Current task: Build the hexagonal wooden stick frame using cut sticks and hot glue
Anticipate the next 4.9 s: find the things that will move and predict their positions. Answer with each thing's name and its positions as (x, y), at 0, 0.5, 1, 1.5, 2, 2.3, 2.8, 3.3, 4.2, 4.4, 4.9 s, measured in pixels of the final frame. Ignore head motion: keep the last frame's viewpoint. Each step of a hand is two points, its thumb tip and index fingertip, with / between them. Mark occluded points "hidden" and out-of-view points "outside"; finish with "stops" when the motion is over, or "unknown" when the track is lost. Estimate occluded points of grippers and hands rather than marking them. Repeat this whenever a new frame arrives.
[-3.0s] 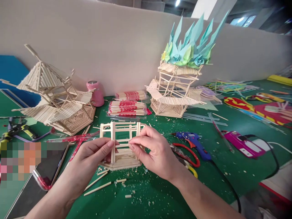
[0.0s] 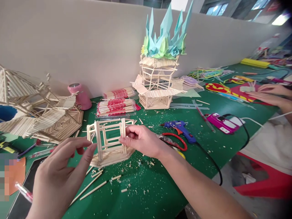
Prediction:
hexagonal wooden stick frame: (111, 143) (115, 140) (117, 139) (116, 138) (118, 138) (118, 138) (117, 139) (115, 138) (110, 146) (109, 148) (109, 149)
short wooden stick: (111, 144) (118, 140) (121, 140) (121, 139) (121, 139) (121, 139) (120, 139) (118, 139) (110, 147) stops
left hand: (95, 149)/(92, 146) (111, 146)/(113, 150) (113, 144)/(118, 144) (113, 144)/(116, 147) (110, 145)/(117, 144) (110, 144)/(118, 145) (110, 145)/(119, 143) (113, 145)/(118, 147) (102, 152)/(103, 152) (103, 149)/(104, 159) (106, 149)/(104, 161)
right hand: (118, 143)/(125, 143) (118, 142)/(126, 143) (133, 125)/(128, 133) (122, 136)/(133, 144) (123, 134)/(137, 143) (123, 134)/(138, 143) (125, 134)/(129, 139) (118, 143)/(120, 141) (118, 146)/(119, 148) (118, 148)/(119, 150) (119, 148)/(119, 149)

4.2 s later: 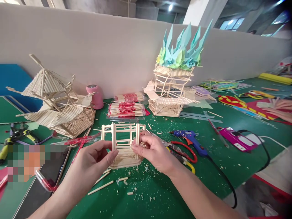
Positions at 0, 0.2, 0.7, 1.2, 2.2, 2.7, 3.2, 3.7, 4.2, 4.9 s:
hexagonal wooden stick frame: (124, 145) (124, 147) (123, 148) (123, 150) (124, 151) (123, 152) (124, 152) (123, 154) (121, 151) (122, 145)
short wooden stick: (124, 147) (124, 147) (124, 147) (124, 149) (125, 154) (124, 155) (126, 154) (126, 158) (122, 161) (128, 189)
left hand: (118, 149)/(116, 151) (120, 147)/(118, 157) (122, 147)/(118, 159) (124, 149)/(119, 160) (122, 155)/(123, 159) (115, 161)/(110, 158) (117, 165)/(123, 162) (112, 175)/(124, 169) (110, 175)/(120, 170) (116, 200)/(127, 190)
right hand: (132, 146)/(131, 149) (131, 148)/(131, 150) (133, 149)/(132, 150) (132, 150)/(133, 152) (133, 152)/(132, 154) (131, 155)/(131, 155) (133, 152)/(130, 156) (137, 153)/(130, 158) (133, 157)/(128, 158) (135, 165)/(133, 158)

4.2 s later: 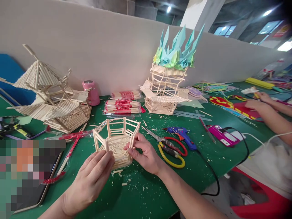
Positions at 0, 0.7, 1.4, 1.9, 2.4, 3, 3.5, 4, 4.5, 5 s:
hexagonal wooden stick frame: (117, 144) (119, 137) stops
short wooden stick: (118, 153) (123, 178) (111, 193) (129, 182) (125, 168) (121, 151) (125, 151) stops
blue hot glue gun: (180, 134) (180, 134) (180, 134) (180, 134) (194, 126) (172, 158) (162, 162) (166, 169) (164, 170) (163, 171)
left hand: (105, 166)/(115, 161) (111, 188)/(122, 179) (114, 183)/(116, 193) (122, 182)/(127, 181) (119, 169)/(122, 162) (118, 150)/(118, 156) (120, 152)/(121, 158) (125, 154)/(122, 162) (125, 154)/(119, 163) (124, 154)/(120, 163)
right hand: (128, 148)/(123, 150) (130, 158)/(128, 152) (170, 151)/(167, 145) (186, 142)/(187, 137) (191, 137)/(194, 135) (174, 174)/(171, 180) (165, 175)/(170, 188) (167, 186)/(167, 189) (164, 187)/(161, 171) (165, 187)/(161, 173)

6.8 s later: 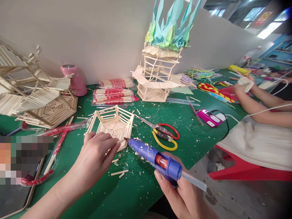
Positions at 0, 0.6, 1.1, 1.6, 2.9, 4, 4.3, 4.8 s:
blue hot glue gun: (156, 159) (156, 158) (155, 161) (156, 163) (153, 167) (149, 168) (150, 167) (161, 120)
right hand: (160, 172)/(157, 159) (160, 174)/(157, 157) (161, 173)/(155, 160) (162, 177)/(157, 163) (158, 186)/(157, 165) (155, 189)/(155, 166) (156, 186)/(155, 164) (167, 130)/(163, 131)

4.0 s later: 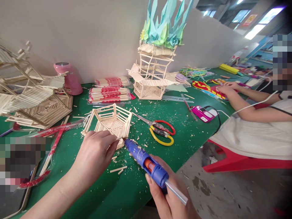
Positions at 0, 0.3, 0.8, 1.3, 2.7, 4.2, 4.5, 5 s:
blue hot glue gun: (147, 162) (148, 161) (158, 115) (131, 110) (128, 109) (130, 104) (130, 105) (127, 107)
right hand: (153, 181)/(152, 159) (154, 179)/(152, 158) (164, 125)/(160, 126) (140, 115)/(144, 116) (135, 113)/(143, 114) (138, 108)/(146, 109) (138, 109)/(147, 110) (137, 112)/(141, 113)

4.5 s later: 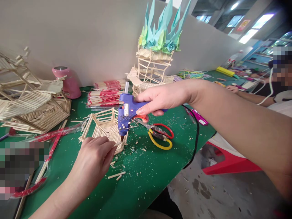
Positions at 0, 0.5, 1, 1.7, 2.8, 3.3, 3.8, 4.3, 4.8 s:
blue hot glue gun: (128, 111) (125, 113) (122, 114) (125, 113) (127, 110) (125, 115) (127, 112) (130, 110) (133, 112)
right hand: (136, 115)/(145, 116) (135, 119)/(139, 119) (134, 120)/(136, 121) (136, 119)/(137, 120) (138, 116)/(144, 117) (138, 120)/(140, 123) (138, 118)/(145, 119) (140, 116)/(148, 119) (141, 117)/(148, 120)

